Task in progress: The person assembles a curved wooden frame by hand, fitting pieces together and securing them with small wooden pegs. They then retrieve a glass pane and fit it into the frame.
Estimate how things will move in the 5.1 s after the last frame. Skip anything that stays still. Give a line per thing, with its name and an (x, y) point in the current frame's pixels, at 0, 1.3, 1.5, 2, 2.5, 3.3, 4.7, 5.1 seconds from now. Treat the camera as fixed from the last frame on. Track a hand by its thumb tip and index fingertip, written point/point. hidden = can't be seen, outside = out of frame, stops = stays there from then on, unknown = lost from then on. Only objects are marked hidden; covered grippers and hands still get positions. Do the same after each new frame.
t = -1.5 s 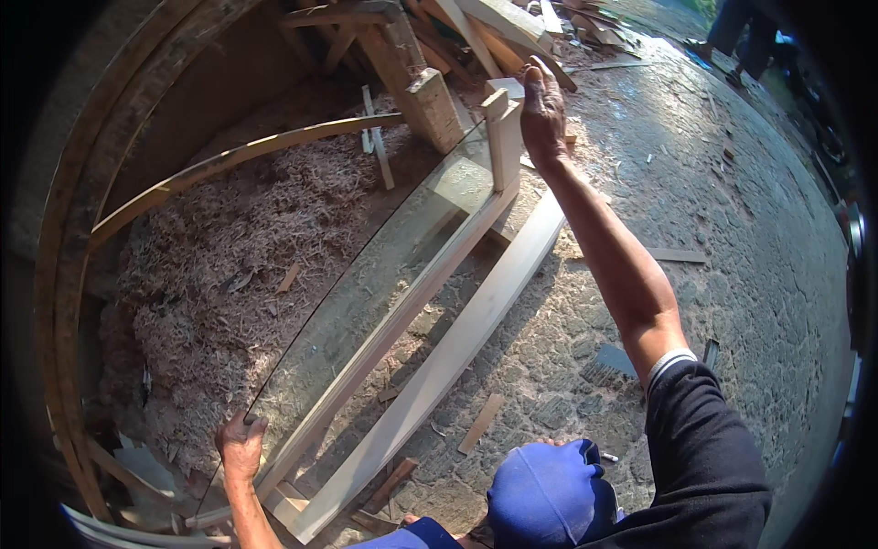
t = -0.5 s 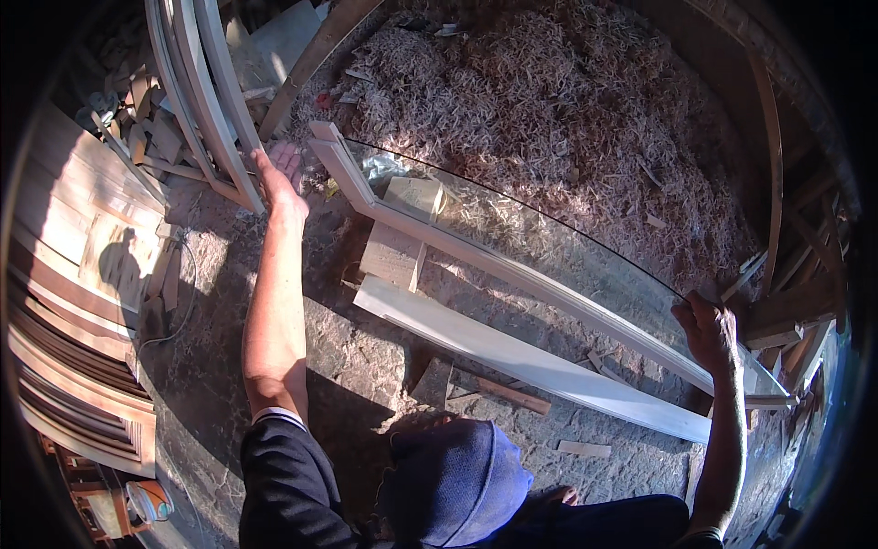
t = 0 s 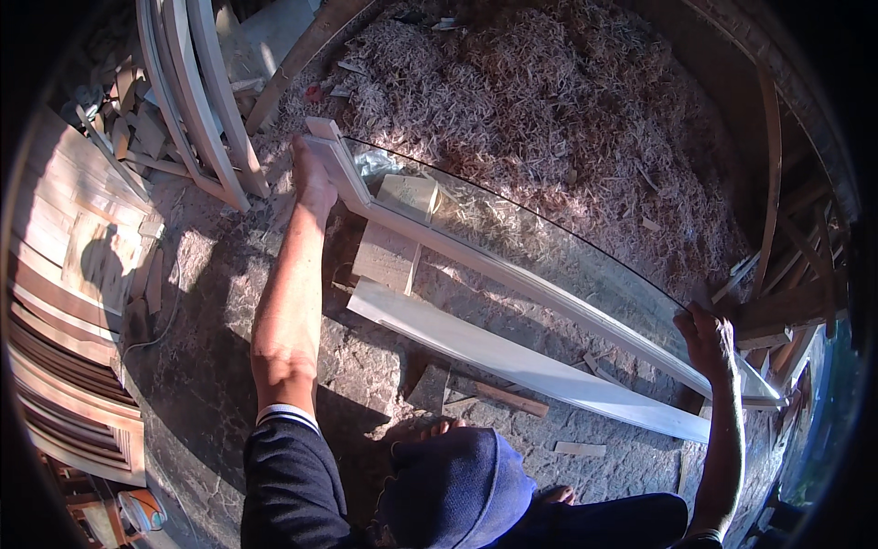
U-shaped wooden frame: (532, 285) (528, 291) (527, 287) (524, 286) (529, 290) (656, 365) (692, 386) (693, 391)
arched glass pane: (542, 250) (542, 257) (541, 258) (544, 264) (540, 268) (657, 337) (716, 361) (720, 373)
left hand: (288, 138)/(312, 131) (290, 144)/(320, 137) (240, 128)/(288, 117) (300, 105)/(344, 105) (283, 114)/(298, 112) (548, 222)/(548, 164) (560, 251)/(542, 242) (579, 258)/(565, 254)
right hand: (678, 319)/(688, 320) (680, 331)/(688, 332) (683, 333)/(691, 337) (687, 334)/(695, 336) (686, 339)/(695, 340) (652, 322)/(662, 318) (786, 394)/(772, 374) (778, 402)/(763, 385)

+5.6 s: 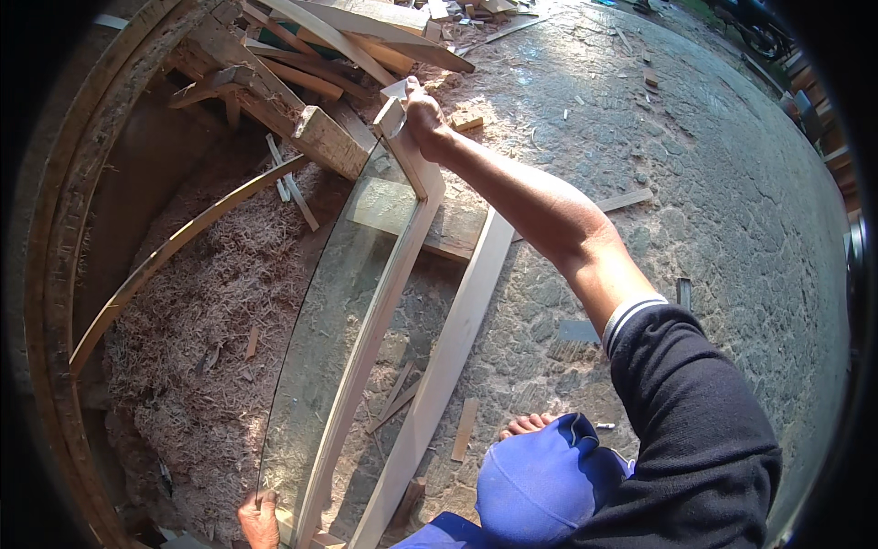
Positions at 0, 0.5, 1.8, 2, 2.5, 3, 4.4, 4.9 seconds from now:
U-shaped wooden frame: (370, 339) (373, 337) (372, 345) (372, 343) (409, 149) (370, 345) (376, 332) (377, 356)
curved wooden rail: (447, 361) (447, 361) (458, 373) (427, 372) (366, 341) (232, 284) (262, 268) (276, 273)
left hand: (271, 495)/(273, 499) (269, 492)/(268, 491) (385, 520)/(362, 516) (351, 535)/(332, 533) outside (216, 529)/(215, 525) (234, 506)/(210, 502) (246, 511)/(216, 507)
right hand: (409, 82)/(395, 109) (420, 84)/(405, 113) (410, 94)/(406, 111) (414, 90)/(407, 113) (414, 96)/(404, 120) (411, 90)/(400, 115) (412, 88)/(397, 115) outside/(299, 29)

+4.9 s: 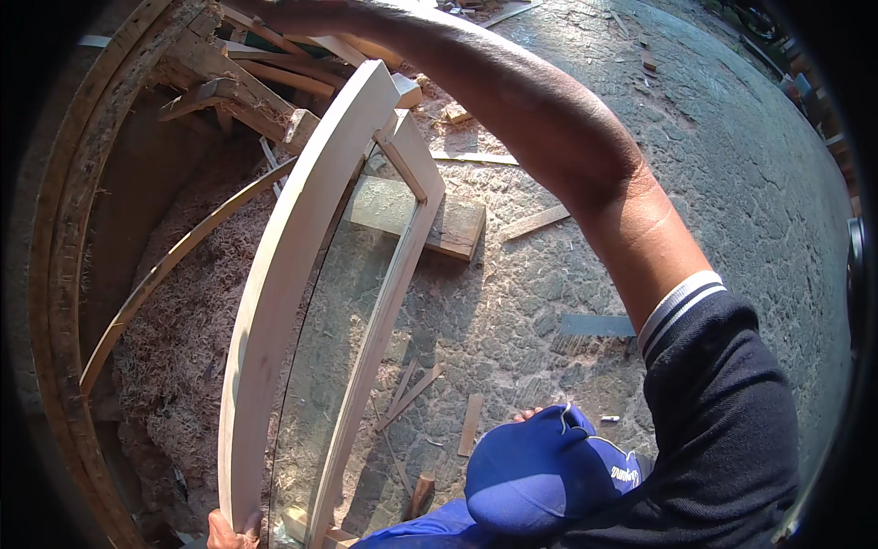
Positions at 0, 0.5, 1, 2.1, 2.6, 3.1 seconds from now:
U-shaped wooden frame: (373, 343) (373, 343) (373, 343) (373, 343) (312, 537) (319, 529)
curved wooden rail: (279, 274) (289, 349) (275, 432) (250, 514) (241, 525) (218, 522)
left hand: (260, 514)/(230, 512) (281, 503)/(248, 510) (288, 477)/(254, 486) outside outside outside
right hand: (257, 5)/(278, 35) (301, 93)/(347, 97) (273, 153)/(306, 144) (281, 345)/(260, 309) (248, 424)/(222, 398) (217, 517)/(201, 507)

